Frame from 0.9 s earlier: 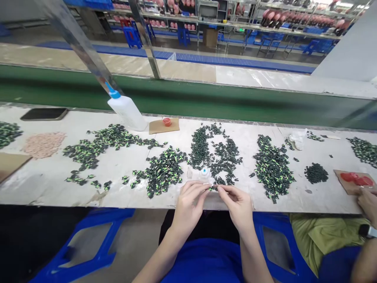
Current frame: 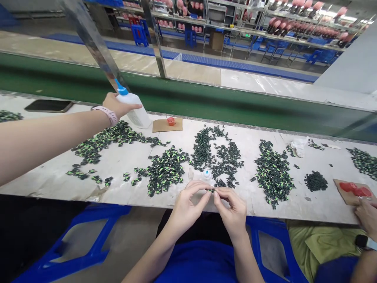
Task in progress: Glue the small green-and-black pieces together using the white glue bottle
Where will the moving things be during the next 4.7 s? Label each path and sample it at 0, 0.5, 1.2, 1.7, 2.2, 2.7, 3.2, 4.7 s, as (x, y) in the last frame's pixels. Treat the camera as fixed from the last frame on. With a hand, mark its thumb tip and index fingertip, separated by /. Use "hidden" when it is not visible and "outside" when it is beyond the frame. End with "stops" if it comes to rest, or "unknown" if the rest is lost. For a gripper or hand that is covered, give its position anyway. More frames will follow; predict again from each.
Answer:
small white glue bottle with blue tip: (207, 175) (207, 175) (207, 175) (207, 175) (205, 176) (226, 187) (222, 190) (219, 190)
small green-and-black piece: (212, 190) (213, 191) (211, 195) (265, 178) hidden hidden hidden hidden
tiny dark green piece: (214, 189) (214, 191) (212, 195) (266, 178) hidden hidden hidden hidden
small green-and-black piece: hidden hidden hidden hidden (181, 181) (198, 188) stops
left hand: (209, 192)/(214, 190) (210, 193)/(215, 192) (208, 197)/(212, 194) (180, 182)/(184, 182) (179, 181)/(181, 182) (200, 191)/(196, 189) (197, 189)/(199, 185) (197, 188)/(199, 187)
right hand: (216, 194)/(213, 198) (216, 196)/(210, 192) (214, 198)/(212, 201) (264, 181)/(267, 177) (201, 180)/(205, 174) (220, 193)/(225, 187) (219, 187)/(221, 191) (284, 172)/(271, 175)

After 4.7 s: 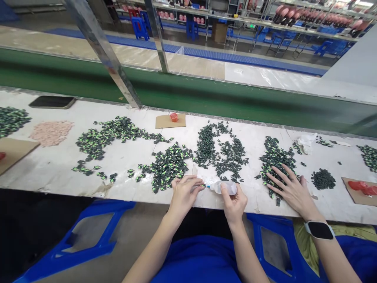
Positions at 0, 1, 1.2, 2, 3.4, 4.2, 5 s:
small white glue bottle with blue tip: (224, 188) (207, 179) stops
small green-and-black piece: (204, 186) (188, 184) (189, 185) (214, 192) (215, 197) (216, 197) (276, 181)
tiny dark green piece: hidden hidden (241, 181) (217, 192) (216, 197) (217, 197) (277, 181)
left hand: (201, 185)/(203, 184) (182, 185)/(185, 186) (185, 187)/(186, 187) (208, 194)/(213, 192) (211, 196)/(217, 196) (212, 196)/(217, 197) (186, 178)/(189, 171)
right hand: (293, 170)/(278, 173) (225, 182)/(232, 169) (241, 181)/(241, 180) (220, 196)/(214, 191) (217, 200)/(217, 190) (217, 198)/(216, 189) (273, 184)/(272, 181)

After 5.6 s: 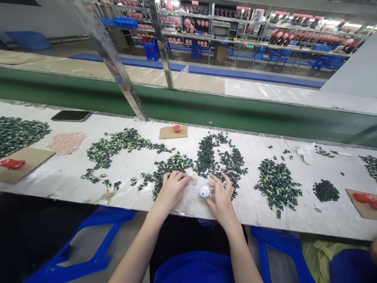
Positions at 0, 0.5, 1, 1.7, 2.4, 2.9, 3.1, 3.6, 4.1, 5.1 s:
small white glue bottle with blue tip: (206, 192) (234, 194) (224, 195) (220, 193) (221, 194) (222, 195) (230, 187) (207, 186) stops
small green-and-black piece: (191, 178) (203, 193) (201, 190) (202, 192) (202, 191) (202, 191) (201, 192) (190, 192) (201, 199) (206, 197)
tiny dark green piece: hidden hidden hidden hidden hidden hidden hidden hidden (236, 186) (209, 196)
left hand: (183, 181)/(191, 181) (202, 190)/(203, 194) (198, 190)/(201, 190) (198, 189)/(201, 187) (198, 189)/(200, 189) (198, 190)/(199, 189) (198, 190)/(200, 189) (187, 191)/(191, 192) (198, 200)/(202, 200) (203, 197)/(208, 196)
right hand: (204, 193)/(206, 187) (233, 198)/(233, 192) (224, 193)/(226, 195) (220, 192)/(222, 196) (221, 192)/(223, 198) (224, 192)/(226, 198) (227, 193)/(235, 193) (206, 191)/(216, 179) (238, 183)/(237, 189) (208, 200)/(206, 197)

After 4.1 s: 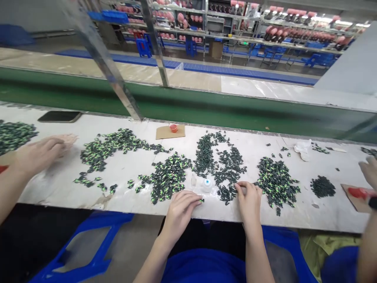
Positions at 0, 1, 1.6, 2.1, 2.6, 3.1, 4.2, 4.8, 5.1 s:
small white glue bottle with blue tip: (207, 185) (207, 185) (207, 185) (207, 185) (207, 185) (207, 185) (230, 197) (226, 196) (225, 196)
small green-and-black piece: (202, 200) (207, 198) (214, 201) (215, 200) (270, 186) (275, 203) stops
tiny dark green piece: (236, 186) (209, 198) (215, 201) (217, 200) (271, 186) (276, 204) stops
left hand: (199, 201)/(203, 200) (203, 198)/(209, 197) (211, 203)/(215, 201) (213, 202)/(217, 202) (185, 186)/(185, 179) (184, 179)/(187, 182) (202, 196)/(206, 194) stops
right hand: (238, 182)/(237, 187) (209, 201)/(207, 197) unknown

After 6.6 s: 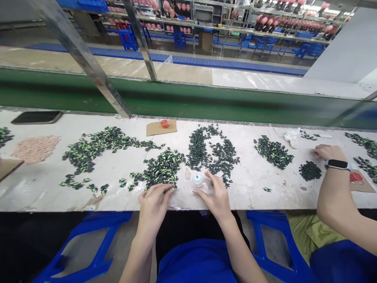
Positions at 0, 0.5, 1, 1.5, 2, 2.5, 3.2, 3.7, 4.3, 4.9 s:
small white glue bottle with blue tip: (198, 181) (197, 179) (197, 179) (197, 179) (197, 179) (197, 179) (197, 179) (197, 179) (197, 180) (223, 186)
small green-and-black piece: (175, 186) (188, 197) (203, 199) (206, 196) (206, 194) (207, 195) (209, 198) (251, 175) hidden hidden
tiny dark green piece: hidden (221, 191) (221, 190) (210, 196) (207, 194) (208, 195) (210, 198) (252, 175) hidden hidden
left hand: (171, 188)/(174, 188) (184, 199)/(187, 199) (200, 199)/(203, 200) (203, 196)/(207, 196) (202, 195)/(207, 196) (201, 196)/(207, 197) (203, 197)/(209, 198) (192, 195)/(197, 188) (178, 178)/(182, 180) (196, 190)/(198, 187)
right hand: (197, 189)/(206, 172) (221, 191)/(222, 191) (236, 182)/(233, 177) (210, 197)/(212, 199) (208, 197)/(208, 196) (208, 199)/(208, 200) (208, 201)/(212, 192) (252, 180)/(250, 178) (196, 187)/(198, 176) (219, 188)/(222, 183)

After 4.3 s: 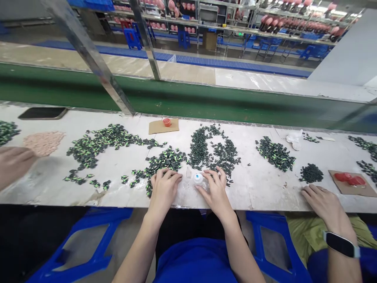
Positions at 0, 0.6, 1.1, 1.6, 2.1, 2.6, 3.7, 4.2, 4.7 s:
small white glue bottle with blue tip: (199, 179) (223, 186) (218, 190) (217, 190) (218, 189) (223, 189) (202, 178) stops
small green-and-black piece: hidden (198, 188) (199, 188) (200, 188) (199, 188) (199, 187) (201, 195) (207, 193) (209, 191)
tiny dark green piece: hidden hidden hidden hidden hidden hidden (221, 189) (209, 192) (211, 191)
left hand: (179, 176)/(183, 179) (196, 189)/(198, 186) (198, 187)/(199, 186) (198, 187)/(198, 187) (198, 187)/(198, 187) (197, 187)/(198, 187) (197, 196)/(201, 196) (204, 195)/(208, 195) (210, 194)/(212, 192)
right hand: (197, 186)/(199, 176) (220, 188)/(222, 183) (217, 189)/(218, 190) (215, 188)/(216, 189) (217, 187)/(218, 191) (222, 187)/(223, 187) (220, 190)/(220, 191) (210, 193)/(207, 195) (212, 194)/(217, 186)

